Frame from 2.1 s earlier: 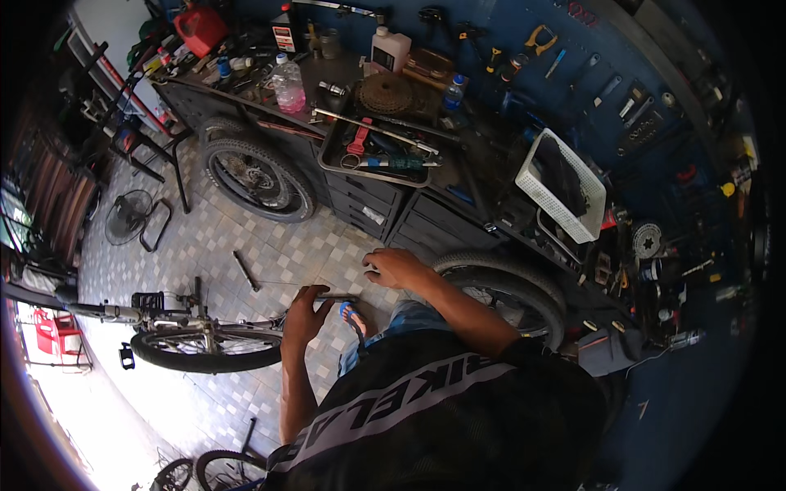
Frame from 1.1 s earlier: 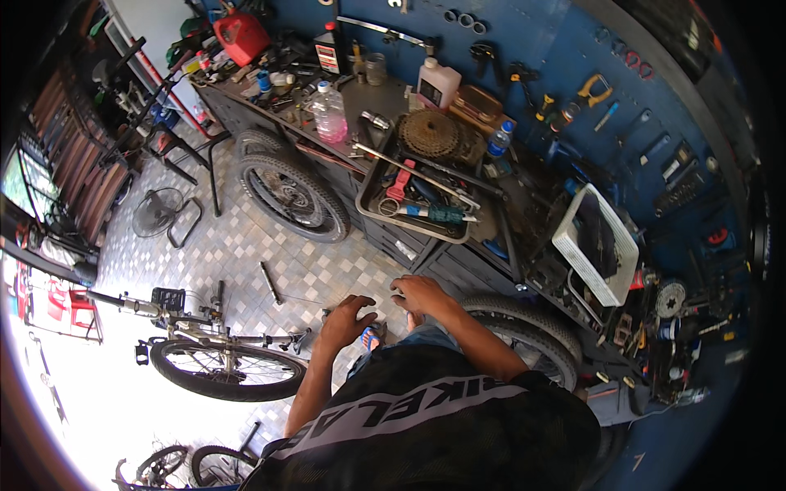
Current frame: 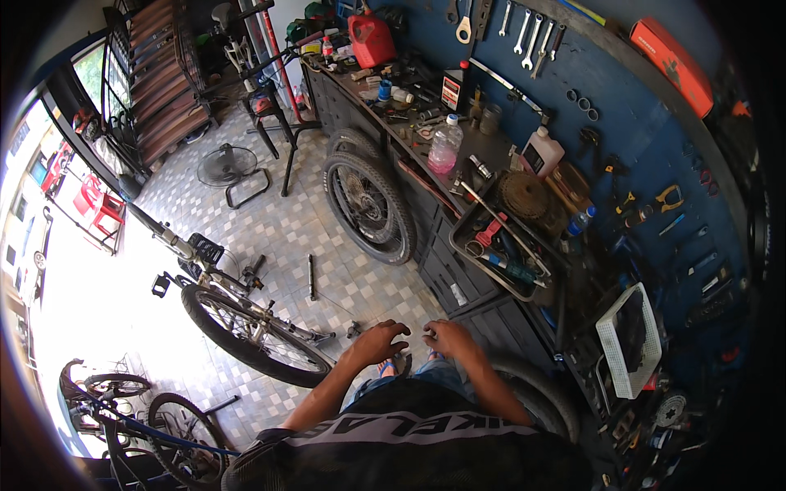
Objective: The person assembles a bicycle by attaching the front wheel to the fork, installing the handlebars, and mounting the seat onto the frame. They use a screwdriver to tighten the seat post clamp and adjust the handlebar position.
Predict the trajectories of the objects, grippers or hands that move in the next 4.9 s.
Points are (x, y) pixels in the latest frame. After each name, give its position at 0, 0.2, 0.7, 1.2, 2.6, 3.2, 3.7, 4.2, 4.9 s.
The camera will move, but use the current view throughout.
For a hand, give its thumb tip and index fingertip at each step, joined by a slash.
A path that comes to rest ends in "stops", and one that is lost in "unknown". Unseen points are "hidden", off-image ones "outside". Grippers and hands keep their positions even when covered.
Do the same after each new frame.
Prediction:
white folding bicycle: (224, 285) (224, 285) (224, 285) (219, 303) (227, 292) (228, 301) (233, 294) (283, 302) (268, 300)
small metal part: (429, 333) (421, 335) (408, 332) (398, 329) (323, 256) (279, 190) (205, 230) hidden hidden
left hand: (406, 346)/(408, 333) (392, 336)/(390, 321) (262, 339)/(224, 328) (238, 358)/(201, 363) (282, 342)/(236, 344) (215, 304)/(204, 320) (230, 302)/(217, 314) (248, 323)/(266, 305) (234, 332)/(240, 325)
right hand: (425, 339)/(427, 329) (416, 342)/(419, 331) (402, 338)/(405, 329) (396, 336)/(394, 327) (321, 262)/(321, 257) (279, 195)/(277, 192) (203, 234)/(200, 233) (147, 224)/(146, 213) (140, 217)/(145, 219)

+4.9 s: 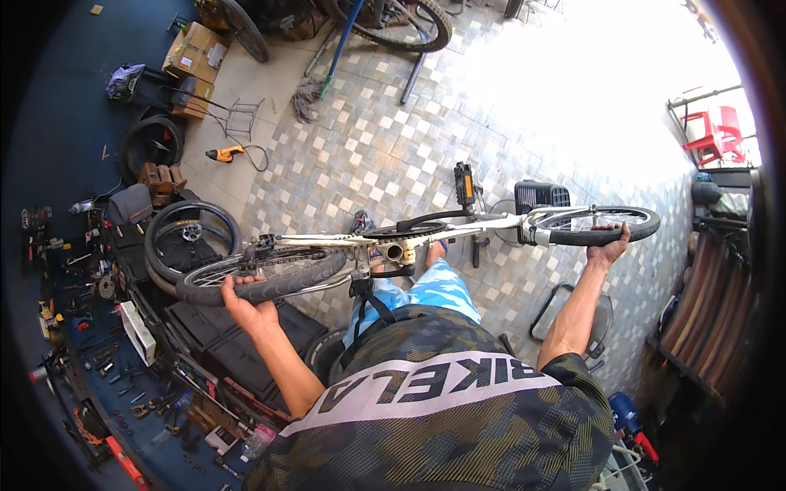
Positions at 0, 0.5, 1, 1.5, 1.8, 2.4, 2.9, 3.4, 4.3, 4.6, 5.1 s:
white folding bicycle: (405, 243) (360, 193) (241, 111) (218, 95) (223, 95) (240, 99) (242, 110) (237, 117) (266, 126) stops
left hand: (224, 275)/(233, 281) (171, 175)/(179, 182) (156, 98)/(161, 102) (161, 72)/(163, 75) (166, 67)/(168, 70) (172, 53)/(175, 58) (170, 57)/(175, 61) (162, 69)/(169, 73) (149, 82)/(152, 86) stops
right hand: (627, 221)/(618, 226) (634, 222)/(627, 226) (581, 192)/(573, 201) (482, 181)/(471, 186) (469, 198)/(458, 202) (485, 199)/(470, 203) (508, 207)/(494, 207) (499, 207)/(486, 204) (250, 144)/(266, 152) stops

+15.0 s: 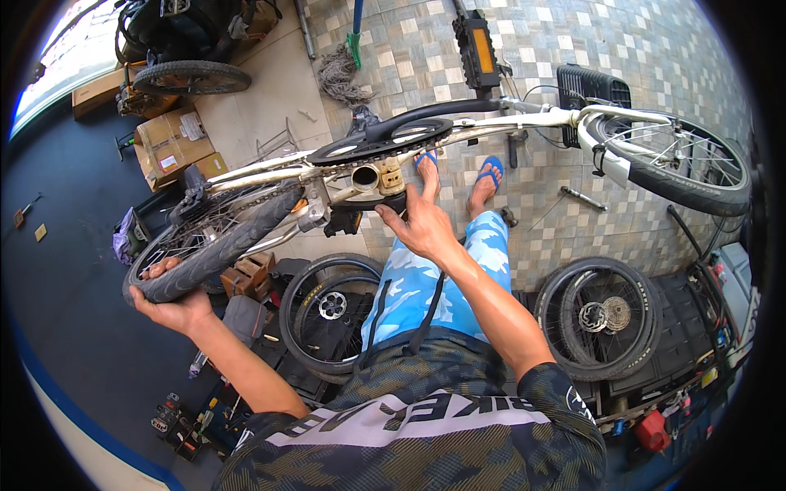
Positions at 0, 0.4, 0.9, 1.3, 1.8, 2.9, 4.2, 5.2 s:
white folding bicycle: (389, 160) (391, 158) (391, 157) (391, 157) (392, 158) (388, 155) (401, 162) (478, 113)
left hand: (132, 286)/(147, 274) (129, 284)/(145, 273) (128, 284)/(145, 273) (128, 283)/(144, 271) (127, 281)/(143, 270) (135, 267)/(152, 262) (207, 292)/(189, 264) (394, 264)/(396, 249)
right hand: (382, 209)/(408, 191) (381, 210)/(408, 187) (379, 208)/(409, 196) (379, 206)/(410, 195) (377, 207)/(407, 195) (379, 199)/(407, 189) (435, 308)/(441, 311) (532, 226)/(540, 228)

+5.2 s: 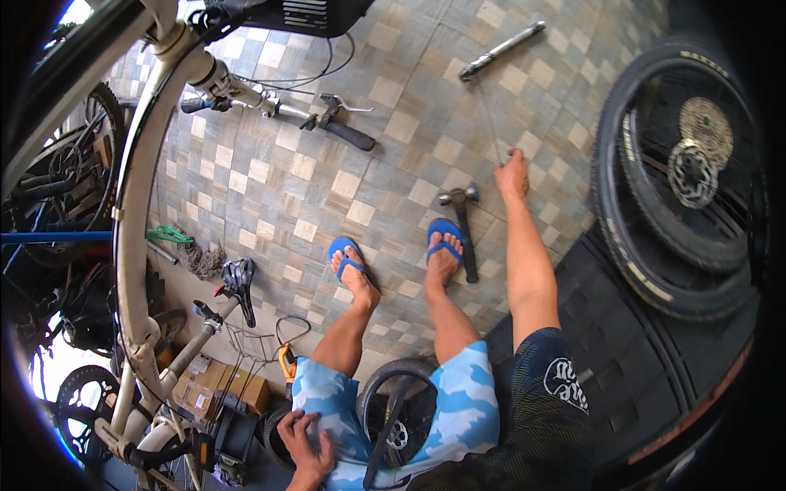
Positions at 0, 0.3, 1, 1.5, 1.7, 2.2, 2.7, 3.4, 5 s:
white folding bicycle: (133, 245) (133, 245) (133, 245) (186, 357) (186, 352) (196, 351) stops
left hand: (325, 434)/(312, 418) (333, 435)/(321, 420) outside outside (193, 486)/(180, 479) (195, 481)/(181, 474) (198, 480)/(181, 473) (205, 481)/(184, 473) (207, 484)/(185, 477)
right hand: (500, 163)/(511, 153) (483, 170)/(495, 170) unknown

